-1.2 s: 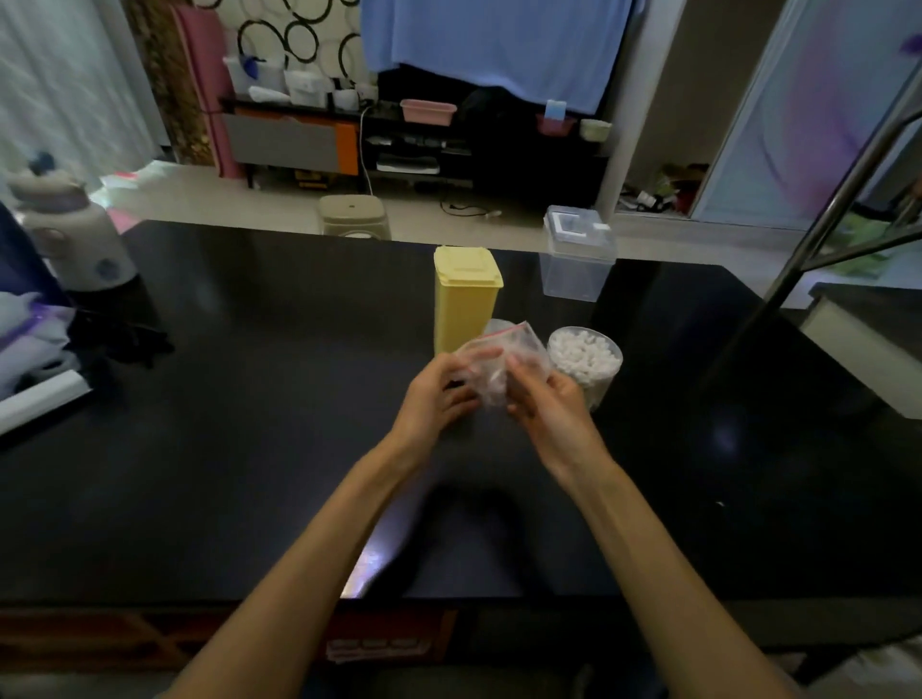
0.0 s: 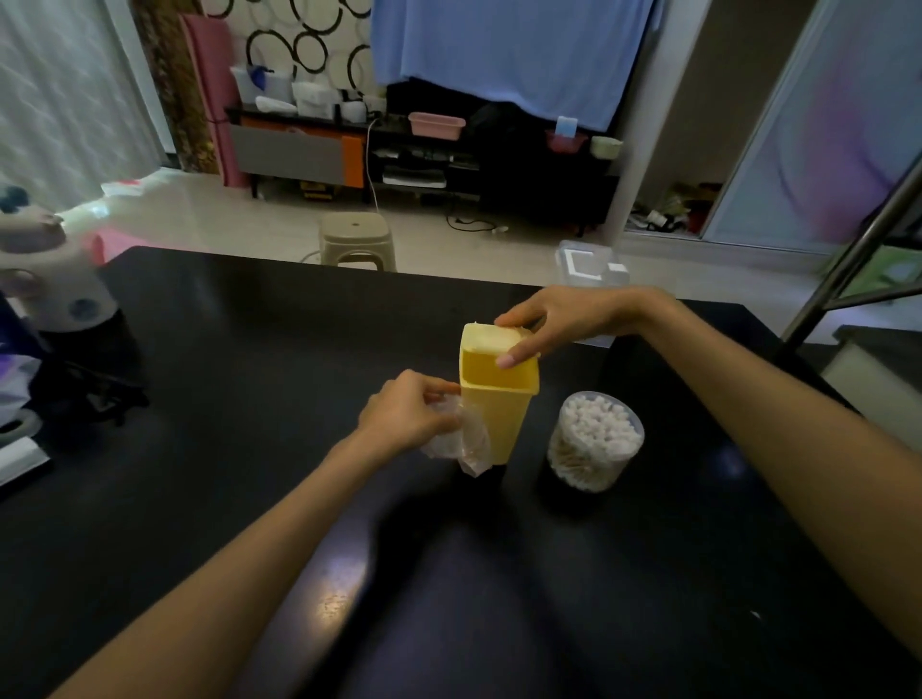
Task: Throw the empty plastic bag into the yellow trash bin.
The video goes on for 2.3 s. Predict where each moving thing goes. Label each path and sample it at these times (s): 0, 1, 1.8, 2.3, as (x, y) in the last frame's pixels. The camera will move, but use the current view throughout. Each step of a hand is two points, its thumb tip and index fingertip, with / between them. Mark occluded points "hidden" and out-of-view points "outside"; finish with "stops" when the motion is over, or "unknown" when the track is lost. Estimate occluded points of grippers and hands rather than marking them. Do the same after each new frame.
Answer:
clear plastic bag: (461, 437) (538, 353) hidden hidden
small yellow lidded trash bin: (497, 392) (508, 391) (497, 403) (522, 393)
left hand: (462, 414)/(463, 384) (531, 332)/(522, 324) (495, 408)/(506, 315) (518, 397)/(520, 333)
right hand: (497, 355)/(488, 340) (522, 264)/(511, 285) (509, 384)/(495, 337) (577, 419)/(598, 410)

